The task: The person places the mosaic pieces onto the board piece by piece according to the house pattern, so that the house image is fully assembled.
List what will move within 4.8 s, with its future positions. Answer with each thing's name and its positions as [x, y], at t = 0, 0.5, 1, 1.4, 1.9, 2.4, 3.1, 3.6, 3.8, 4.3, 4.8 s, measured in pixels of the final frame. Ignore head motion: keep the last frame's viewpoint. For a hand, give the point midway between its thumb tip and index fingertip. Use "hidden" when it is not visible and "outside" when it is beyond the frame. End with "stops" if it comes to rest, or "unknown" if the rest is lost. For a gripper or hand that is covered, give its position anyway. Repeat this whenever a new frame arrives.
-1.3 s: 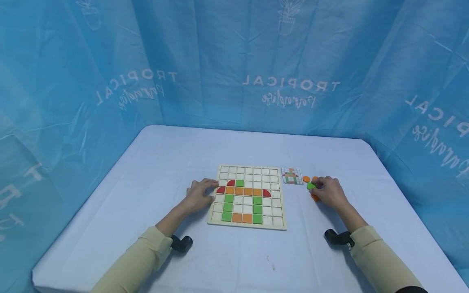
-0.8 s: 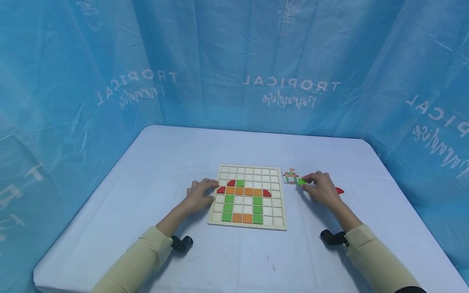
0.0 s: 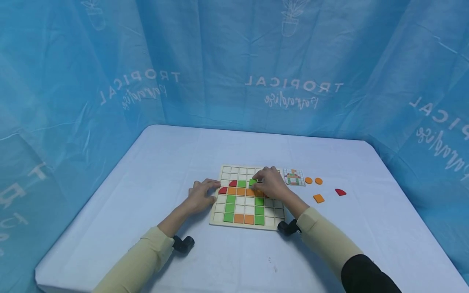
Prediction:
red quarter-circle tile: [340, 192] [340, 192] [340, 192] [340, 192] [340, 192] [340, 193] [340, 194] [339, 192] [334, 189] [296, 180] [266, 180]
right hand: [247, 182] [243, 183] [245, 183] [248, 182] [291, 182] [327, 188] [333, 194] [332, 193] [327, 189] [290, 182] [258, 181]

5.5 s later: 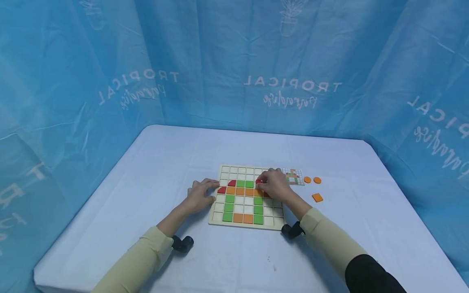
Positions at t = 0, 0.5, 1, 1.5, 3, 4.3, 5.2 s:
orange square tile: [317, 198] [317, 198] [317, 198] hidden [299, 188] [248, 175] [249, 177]
right hand: [251, 183] [251, 183] [268, 182] [300, 190] [293, 187] [242, 174] [244, 174]

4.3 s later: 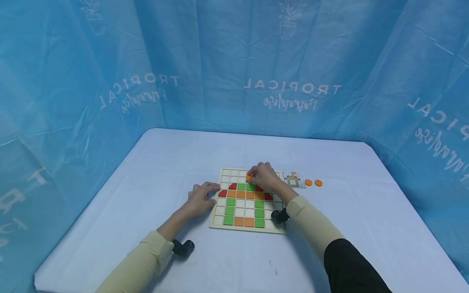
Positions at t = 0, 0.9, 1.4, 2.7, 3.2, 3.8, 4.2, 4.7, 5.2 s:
orange round tile: [309, 182] [309, 182] hidden [308, 182] [304, 179] [269, 171] [253, 170] [250, 172] [250, 173]
right hand: [243, 178] [245, 177] [273, 173] [301, 182] [298, 179] [262, 171] [247, 170] stops

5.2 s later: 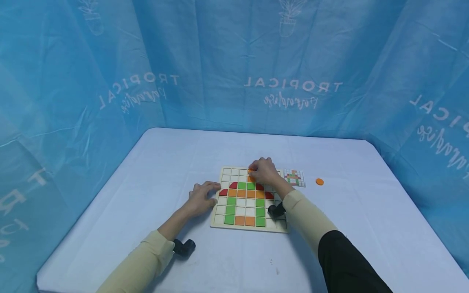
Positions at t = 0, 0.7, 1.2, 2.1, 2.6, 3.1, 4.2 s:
orange round tile: [320, 181] [320, 181] [320, 181] [320, 181] [319, 181] [311, 175] [260, 170]
right hand: [244, 170] [250, 168] [283, 168] [313, 182] [313, 182] [305, 175] [254, 170]

